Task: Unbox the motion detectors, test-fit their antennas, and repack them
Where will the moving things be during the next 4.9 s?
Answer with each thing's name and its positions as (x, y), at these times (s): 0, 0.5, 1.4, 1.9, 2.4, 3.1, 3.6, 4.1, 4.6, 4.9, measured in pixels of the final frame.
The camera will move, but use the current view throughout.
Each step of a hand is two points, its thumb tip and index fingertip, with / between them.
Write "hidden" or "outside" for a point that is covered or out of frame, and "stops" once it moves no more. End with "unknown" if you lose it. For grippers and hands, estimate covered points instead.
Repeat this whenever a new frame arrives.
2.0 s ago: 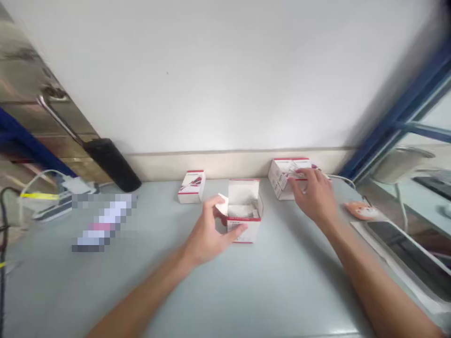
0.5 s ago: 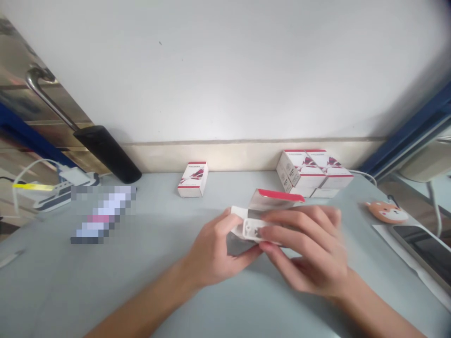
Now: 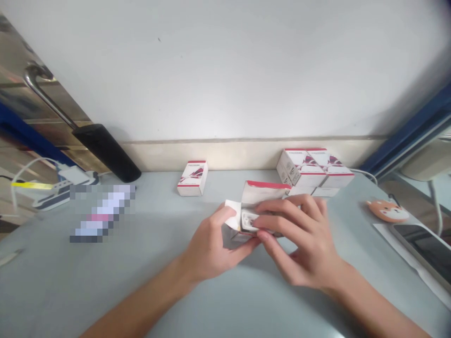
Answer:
white mounting bracket: (249, 221) (248, 221) (252, 218) (250, 221) (255, 221) (252, 224) (259, 227) (257, 219) (255, 218) (253, 219)
right hand: (264, 228)/(258, 228) (270, 229)/(260, 229) (269, 228)/(258, 224) (266, 229)/(256, 224) (277, 229)/(262, 229) (277, 234)/(259, 237) (290, 231)/(273, 234) (286, 225)/(281, 210) (275, 212)/(262, 206) (273, 214)/(286, 175)

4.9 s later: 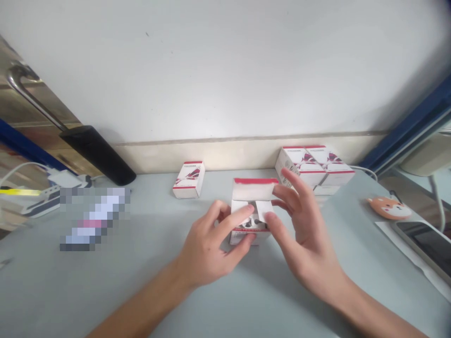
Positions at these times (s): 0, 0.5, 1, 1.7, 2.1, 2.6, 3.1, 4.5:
red and white detector box: (250, 218) (248, 216) (247, 216) (236, 199) (234, 204) (209, 177) (207, 176) (205, 176)
left hand: (243, 230)/(252, 210) (240, 227)/(235, 205) (234, 221)/(243, 212) (209, 191)/(212, 187) (183, 185)/(188, 177) (187, 185)/(192, 179) (193, 189)/(194, 179) (190, 190)/(194, 181)
right hand: (271, 217)/(284, 175) (268, 217)/(264, 211) (262, 222)/(259, 224) (245, 220)/(255, 197) (243, 229)/(241, 218) (208, 195)/(204, 182) (207, 202)/(198, 183) (299, 178)/(295, 161)

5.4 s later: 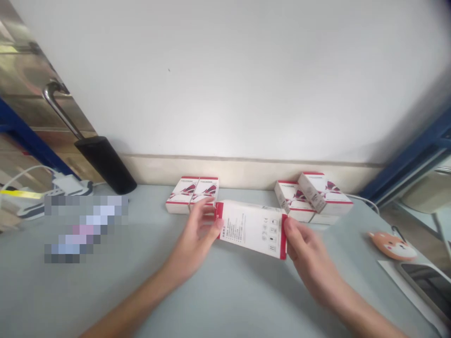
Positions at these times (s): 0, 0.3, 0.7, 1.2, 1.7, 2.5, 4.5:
red and white detector box: (251, 229) (239, 232) (240, 238) (236, 248) (248, 268) (249, 268) (263, 287)
white mounting bracket: hidden hidden (219, 228) (227, 239) (247, 278) (247, 278) hidden
left hand: (220, 216)/(216, 201) (214, 208)/(218, 211) (203, 199)/(216, 201) (232, 255)/(232, 223) (252, 303)/(247, 268) (251, 301)/(237, 281) (242, 301)/(253, 274)
right hand: (280, 220)/(257, 220) (270, 231)/(258, 216) (262, 248)/(251, 229) (253, 280)/(253, 240) (270, 282)/(255, 266) (267, 282)/(268, 260) (281, 301)/(271, 305)

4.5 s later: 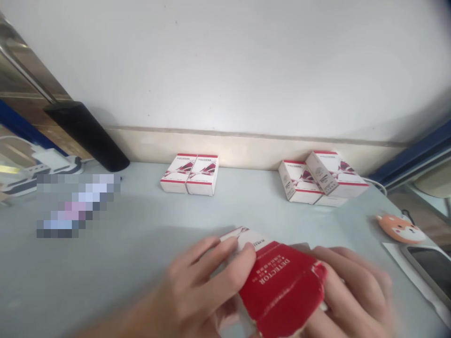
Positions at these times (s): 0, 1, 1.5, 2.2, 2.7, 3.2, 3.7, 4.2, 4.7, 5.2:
red and white detector box: (268, 277) (228, 219) (228, 218) (227, 218) (249, 249) (267, 236) (263, 228) (236, 200) (256, 203) (245, 202)
white mounting bracket: hidden (308, 190) (303, 187) (303, 184) (301, 176) stops
white motion detector with antenna: hidden (230, 220) (229, 219) (229, 219) hidden hidden hidden (325, 196) (325, 196) (275, 228)
clear plastic bag: hidden hidden hidden hidden hidden hidden hidden (332, 184) (322, 187) (281, 215)
left hand: (242, 288)/(255, 260) (228, 229)/(223, 209) (227, 227)/(223, 208) (228, 229)/(222, 207) (240, 257)/(253, 256) (236, 249)/(265, 234) (231, 245)/(263, 225) (234, 226)/(233, 191) (263, 211)/(264, 193) (255, 226)/(272, 237)
right hand: (286, 289)/(274, 290) (309, 193)/(306, 184) (302, 191)/(302, 188) (308, 191)/(300, 182) (285, 276)/(273, 274) (292, 231)/(285, 227) (286, 214)/(281, 220) (392, 167)/(358, 173) (358, 177)/(352, 188) (312, 210)/(301, 204)

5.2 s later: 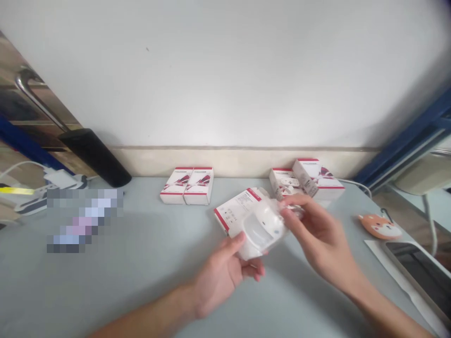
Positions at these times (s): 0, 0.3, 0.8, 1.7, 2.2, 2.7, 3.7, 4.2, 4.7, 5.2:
white motion detector with antenna: (259, 231) (260, 238) (249, 246) (256, 265) stops
clear plastic bag: (271, 220) (305, 201) (244, 183) stops
left hand: (242, 230)/(259, 240) (237, 225)/(261, 239) (237, 231)/(263, 240) (245, 238)/(265, 289) (243, 241)/(265, 270) (246, 242)/(262, 269) (244, 240)/(264, 268) stops
right hand: (286, 213)/(279, 208) (328, 170)/(330, 170) (262, 165)/(268, 151) (363, 145)/(348, 166) (352, 149)/(340, 162) (355, 153)/(341, 171) (348, 156)/(351, 167) (358, 157)/(356, 161) (350, 169)/(361, 157) (363, 154)/(361, 162)

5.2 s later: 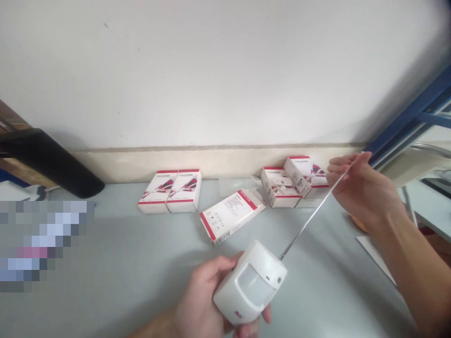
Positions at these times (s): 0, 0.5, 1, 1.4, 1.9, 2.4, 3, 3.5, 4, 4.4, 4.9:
white motion detector with antenna: (250, 284) (250, 285) (249, 287) (251, 289) (249, 284) (244, 281) (235, 271) (233, 272) (229, 264) (230, 258) (232, 257)
left hand: (237, 259)/(264, 285) (237, 260)/(262, 285) (236, 260)/(262, 283) (237, 260)/(263, 283) (235, 260)/(262, 285) (232, 257)/(258, 288) (223, 248)/(250, 288) (222, 244)/(246, 291) (222, 245)/(244, 275) (220, 244)/(245, 260) (219, 247)/(246, 256)
right hand: (359, 153)/(356, 161) (345, 166)/(351, 158) (347, 159)/(349, 155) (340, 158)/(345, 160) (325, 169)/(330, 167) (302, 178)/(303, 180) (262, 216)/(262, 224) (259, 234)/(258, 238) (255, 224)/(257, 230) (271, 205)/(261, 200) (267, 206)/(259, 201)

